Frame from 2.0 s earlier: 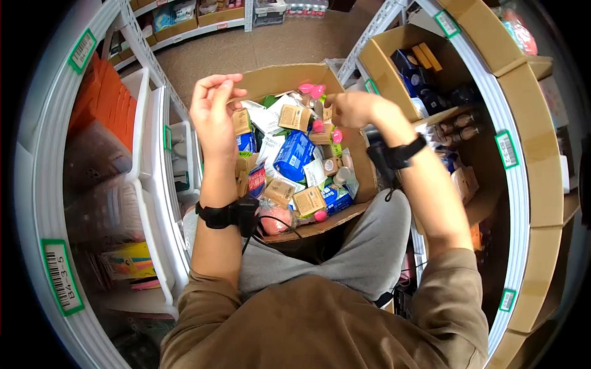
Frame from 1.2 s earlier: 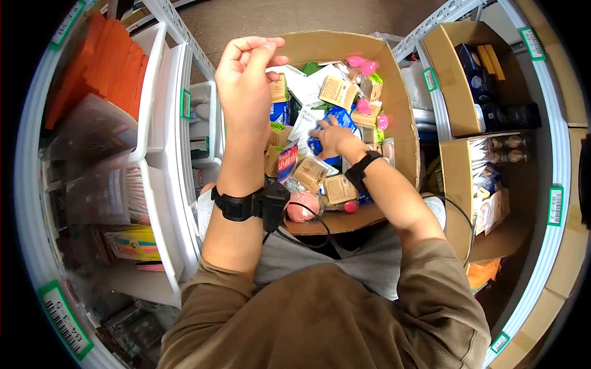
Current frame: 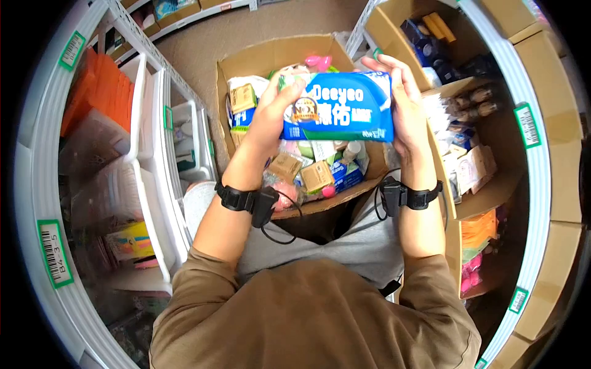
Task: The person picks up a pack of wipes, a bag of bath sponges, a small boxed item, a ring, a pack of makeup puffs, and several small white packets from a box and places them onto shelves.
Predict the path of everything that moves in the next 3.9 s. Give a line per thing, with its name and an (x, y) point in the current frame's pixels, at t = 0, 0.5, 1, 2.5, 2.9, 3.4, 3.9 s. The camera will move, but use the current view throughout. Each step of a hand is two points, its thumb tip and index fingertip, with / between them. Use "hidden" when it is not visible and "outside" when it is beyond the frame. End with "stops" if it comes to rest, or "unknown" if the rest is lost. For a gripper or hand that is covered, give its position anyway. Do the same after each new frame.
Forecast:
blue Deeyeo wipes pack: (337, 107) (328, 99) (324, 105) outside hidden hidden hidden
left hand: (300, 83)/(307, 75) (303, 75)/(304, 75) (279, 77)/(296, 82) outside unknown
right hand: (397, 65)/(377, 57) (342, 91)/(350, 80) (357, 88)/(346, 82) outside unknown

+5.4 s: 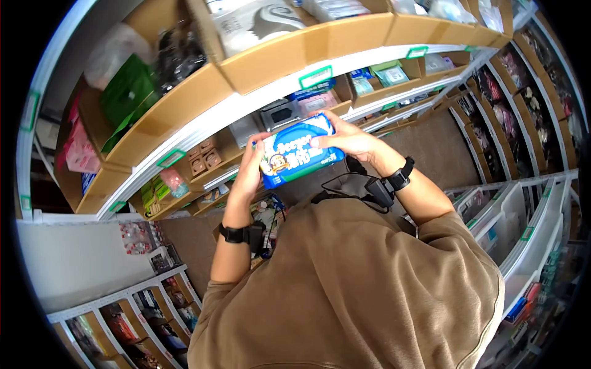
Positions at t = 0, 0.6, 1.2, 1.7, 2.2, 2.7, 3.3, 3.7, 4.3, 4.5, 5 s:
blue Deeyeo wipes pack: (300, 150) (392, 118) (350, 107) (308, 90) hidden hidden hidden hidden hidden hidden hidden
clear bag of bath sponges: (286, 245) (286, 245) (286, 245) (286, 245) (286, 245) (286, 245) (286, 245) (286, 245) (298, 238) (298, 237) (257, 246)
cardboard bin of wipes packs: (305, 103) (310, 105) (321, 121) (314, 129) (311, 128) (299, 118) (291, 106) stops
left hand: (255, 137)/(270, 133) (310, 130)/(313, 122) (329, 166)/(333, 158) (311, 172)/(316, 163) (313, 169)/(314, 161) (301, 136)/(303, 131) (259, 229)/(256, 226) (248, 270)/(249, 271) (301, 235)/(301, 244) (296, 236)/(301, 242) (261, 255)/(264, 254)
right hand: (311, 141)/(307, 117) (407, 115)/(405, 100) (359, 109)/(373, 88) (307, 68)/(311, 57) (300, 95)/(299, 85) (312, 117)/(309, 111) (260, 199)/(256, 196) (257, 223)/(256, 218) (286, 209)/(287, 206) (286, 211)/(286, 208) (258, 229)/(256, 225)

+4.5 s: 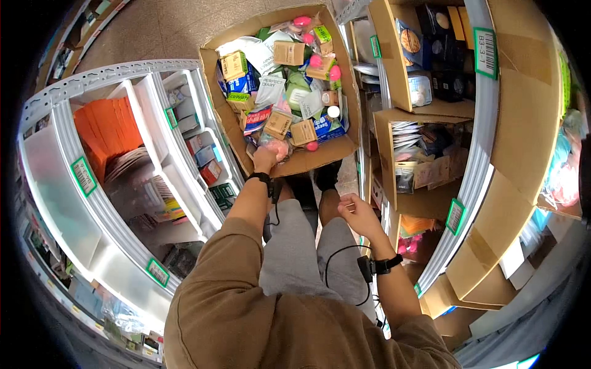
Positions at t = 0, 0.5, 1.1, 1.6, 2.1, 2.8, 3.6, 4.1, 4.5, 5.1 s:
clear bag of bath sponges: (274, 149) (287, 156) hidden hidden hidden hidden hidden (578, 205) (572, 222) hidden
cardboard bin of green boxes and sponges: (549, 115) (549, 115) (549, 115) (549, 115) (550, 58) hidden (567, 89) (567, 89) (567, 89) (540, 75)
left hand: (276, 147)/(266, 152) (265, 160)/(265, 162) unknown
right hand: (340, 205)/(343, 198) (350, 242)/(355, 222) unknown

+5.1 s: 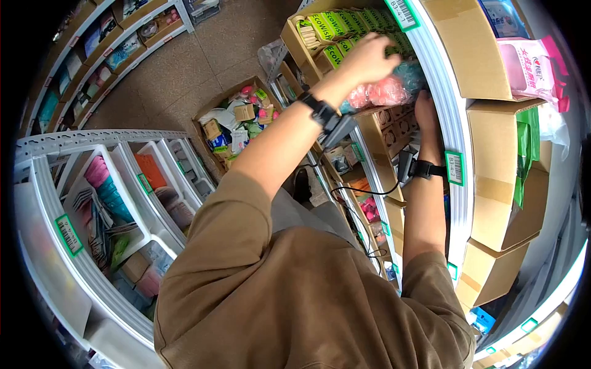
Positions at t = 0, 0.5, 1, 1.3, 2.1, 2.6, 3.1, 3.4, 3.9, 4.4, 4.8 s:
makeup puff packet: hidden hidden hidden hidden hidden (235, 170) (288, 148) (315, 173) (301, 193) (310, 184) (340, 171)
cardboard bin of green boxes and sponges: (351, 57) (353, 61) (365, 53) (360, 58) stops
left hand: (399, 55)/(390, 43) (349, 101)/(314, 77) (368, 93)/(334, 69) (309, 124)/(308, 118) (245, 179)/(245, 172) (244, 168)/(242, 168) (259, 153)/(254, 147) (304, 176)/(304, 155) (300, 185)/(301, 170) (301, 177)/(296, 169) (274, 171)/(272, 165)
right hand: (419, 85)/(430, 78) (415, 101)/(426, 85) (400, 133)/(418, 115) (380, 139)/(393, 119) (291, 157)/(289, 151) (298, 166)/(297, 161) (322, 155)/(316, 145) (346, 194)/(344, 191) (322, 216)/(320, 217) (325, 199)/(326, 202) (350, 182)/(352, 177)

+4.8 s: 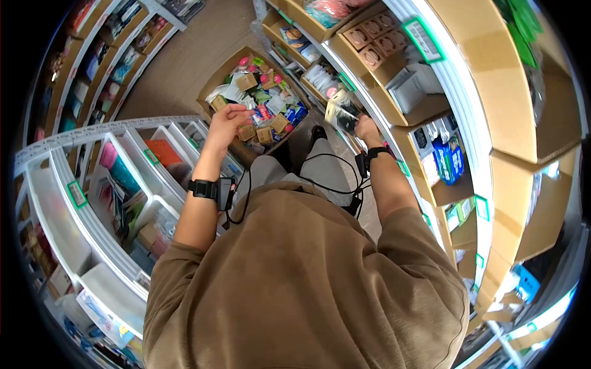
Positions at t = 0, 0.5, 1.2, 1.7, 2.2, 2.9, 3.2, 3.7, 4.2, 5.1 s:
makeup puff packet: (344, 113) (347, 103) (339, 98) (339, 98) (339, 98) hidden hidden hidden hidden hidden
small brown and green EcoWish box: (279, 123) (279, 123) (279, 123) (279, 123) (270, 122) (225, 105) (214, 120) (281, 101) (225, 58) outside
left hand: (246, 110)/(246, 106) (215, 119)/(214, 115) (203, 127)/(201, 126) (237, 144)/(237, 143) (238, 145)/(236, 145) (202, 135)/(192, 113) (175, 128)/(182, 136) (232, 81)/(231, 75) (168, 107)/(173, 100) (206, 53)/(203, 42)
right hand: (355, 121)/(357, 117) (360, 117)/(365, 114) (296, 108)/(299, 105) (280, 125)/(289, 113) (271, 124)/(275, 115) (253, 122)/(239, 85) (242, 138)/(226, 91) (296, 131)/(276, 62) (239, 67)/(216, 33) outside

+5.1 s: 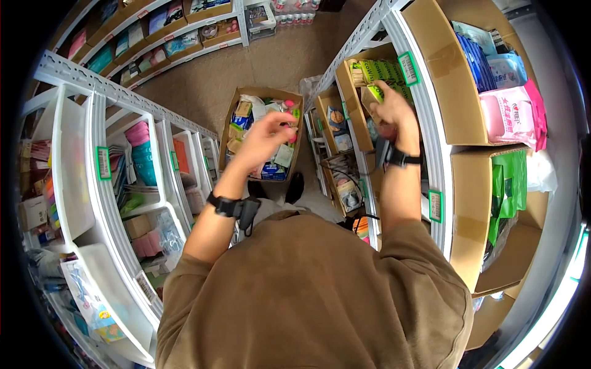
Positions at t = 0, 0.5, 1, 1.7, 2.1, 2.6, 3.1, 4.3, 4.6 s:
small brown and green EcoWish box: (373, 99) (375, 115) (373, 99) (368, 97) stops
small brown and green EcoWish box: (274, 123) (274, 123) (274, 123) (274, 123) (274, 123) (274, 123) (274, 123) (263, 113) (261, 111)
large cardboard box of assorted goods: (262, 137) (262, 137) (262, 137) (262, 137) (262, 137) (262, 135) (264, 141) (268, 147) (268, 147)
left hand: (292, 131)/(293, 118) (368, 126)/(372, 98) (363, 107)/(360, 92) (329, 106)/(328, 92) (256, 120)/(250, 118) (235, 150)/(225, 145) (223, 154)/(219, 155) (231, 155)/(227, 153) (240, 133)/(235, 129)
right hand: (372, 104)/(376, 81) (374, 125)/(382, 97) (373, 98)/(378, 82) (366, 106)/(371, 96) (349, 106)/(359, 103) (291, 146)/(301, 147) (293, 144)/(298, 146) (263, 113)/(263, 103) (261, 108)/(264, 105)

